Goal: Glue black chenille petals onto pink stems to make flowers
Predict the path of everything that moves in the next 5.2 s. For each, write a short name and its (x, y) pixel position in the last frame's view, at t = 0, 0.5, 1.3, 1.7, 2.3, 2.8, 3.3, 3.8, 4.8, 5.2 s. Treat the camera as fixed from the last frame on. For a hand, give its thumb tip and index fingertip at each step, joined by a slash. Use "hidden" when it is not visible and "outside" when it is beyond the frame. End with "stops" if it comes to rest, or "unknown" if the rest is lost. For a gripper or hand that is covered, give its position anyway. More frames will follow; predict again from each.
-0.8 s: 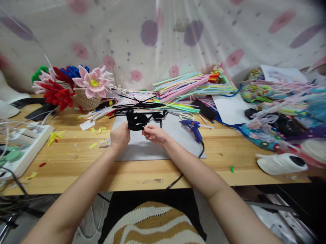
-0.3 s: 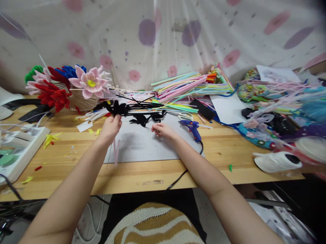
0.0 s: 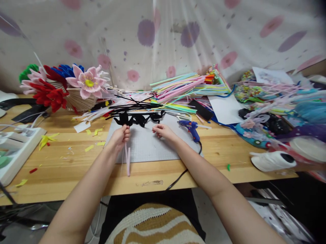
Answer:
black chenille flower on pink stem: (124, 121) (137, 126) (137, 131) (136, 128) (135, 130) (134, 129) (120, 123) (119, 120) (114, 123) (116, 123)
left hand: (127, 125)/(129, 128) (139, 133)/(139, 136) (133, 137)/(130, 136) (133, 134)/(130, 133) (130, 135)/(129, 135) (131, 135)/(132, 136) (122, 128)/(124, 131) (120, 125)/(125, 124) (116, 128)/(118, 127) (116, 128)/(119, 127)
right hand: (152, 128)/(153, 131) (143, 131)/(141, 118) (144, 142)/(138, 132) (141, 140)/(138, 128) (139, 141)/(137, 130) (139, 140)/(137, 130) (159, 123)/(158, 117) (165, 117)/(161, 114) (165, 115)/(161, 111) (164, 115)/(163, 115)

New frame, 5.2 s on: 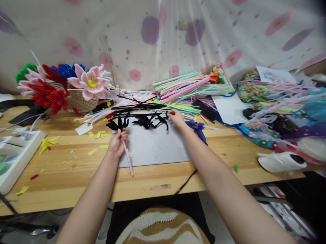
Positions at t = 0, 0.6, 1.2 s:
right hand: (167, 115)/(166, 115) (152, 129)/(148, 130) (145, 124)/(142, 124)

